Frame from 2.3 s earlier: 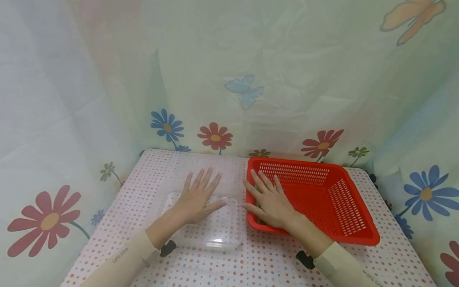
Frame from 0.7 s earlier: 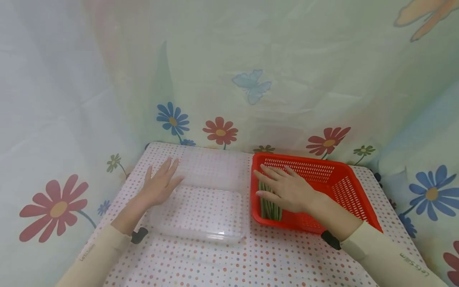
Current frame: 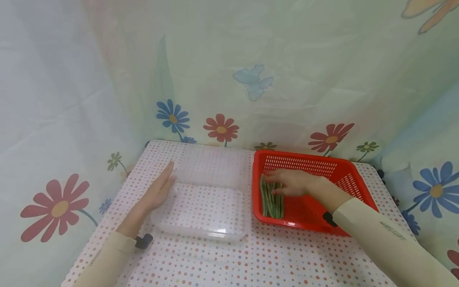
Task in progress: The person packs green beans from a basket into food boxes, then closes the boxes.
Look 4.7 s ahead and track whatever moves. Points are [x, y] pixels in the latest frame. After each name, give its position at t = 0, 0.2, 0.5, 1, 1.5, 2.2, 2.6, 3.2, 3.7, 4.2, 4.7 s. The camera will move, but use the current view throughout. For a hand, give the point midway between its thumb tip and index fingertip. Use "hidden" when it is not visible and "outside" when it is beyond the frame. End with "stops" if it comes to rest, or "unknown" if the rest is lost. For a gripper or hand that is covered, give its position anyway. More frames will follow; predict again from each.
green bean: hidden hidden hidden [269, 202] [269, 203] [266, 200] [266, 197] [247, 183] [221, 189] [197, 197] [190, 203]
right hand: [277, 188] [276, 193] [277, 196] [276, 195] [275, 195] [279, 193] [280, 190] [261, 177] [231, 184] [208, 191] [201, 197]

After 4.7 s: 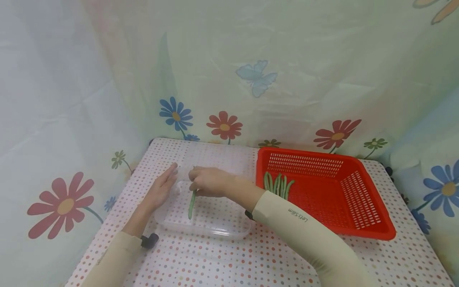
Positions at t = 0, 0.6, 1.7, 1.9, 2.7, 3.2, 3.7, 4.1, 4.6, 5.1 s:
right hand: [204, 195] [204, 199] [204, 200] [205, 195] [227, 173] [247, 168] [261, 168] [270, 171] [276, 174] [282, 186]

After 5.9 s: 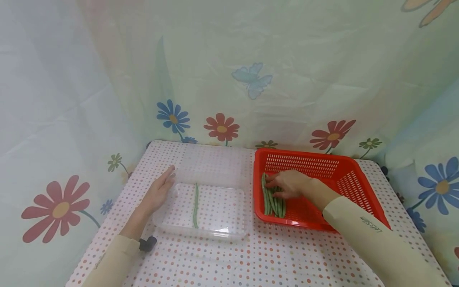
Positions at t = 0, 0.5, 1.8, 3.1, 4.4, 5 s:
green bean: [271, 199] [272, 200] [270, 195] [252, 173] [202, 190] [187, 197]
right hand: [279, 193] [280, 194] [280, 190] [265, 166] [214, 186] [199, 192]

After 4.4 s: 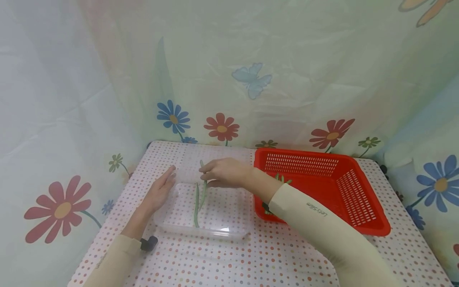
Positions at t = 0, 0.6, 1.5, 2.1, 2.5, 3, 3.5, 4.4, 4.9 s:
green bean: [203, 190] [188, 197] [187, 207] [192, 211] [191, 212] [190, 205] stops
right hand: [215, 185] [200, 192] [201, 202] [206, 204] [205, 205] [201, 193] [217, 175] [260, 167] [269, 171]

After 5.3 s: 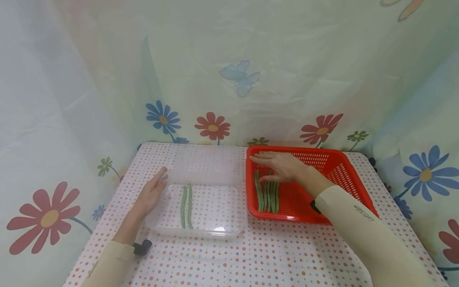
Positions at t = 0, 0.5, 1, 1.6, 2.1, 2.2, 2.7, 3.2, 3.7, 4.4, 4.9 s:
green bean: [265, 195] [265, 195] [265, 195] [265, 197] [266, 196] [266, 195] [261, 184] [256, 174] [252, 166] [215, 175] [196, 190]
right hand: [265, 171] [272, 183] [275, 190] [276, 189] [276, 187] [276, 186] [275, 180] [270, 169] [264, 160] [228, 171] [209, 187]

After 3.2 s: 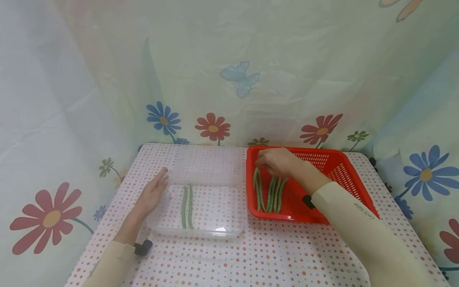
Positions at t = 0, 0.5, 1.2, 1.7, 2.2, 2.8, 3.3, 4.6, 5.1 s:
green bean: [255, 174] [252, 165] [215, 175] [196, 190] [185, 194] [180, 200] [179, 203] [187, 207] [187, 207]
right hand: [270, 169] [264, 160] [228, 171] [209, 187] [198, 190] [193, 194] [194, 199] [191, 196] [193, 186]

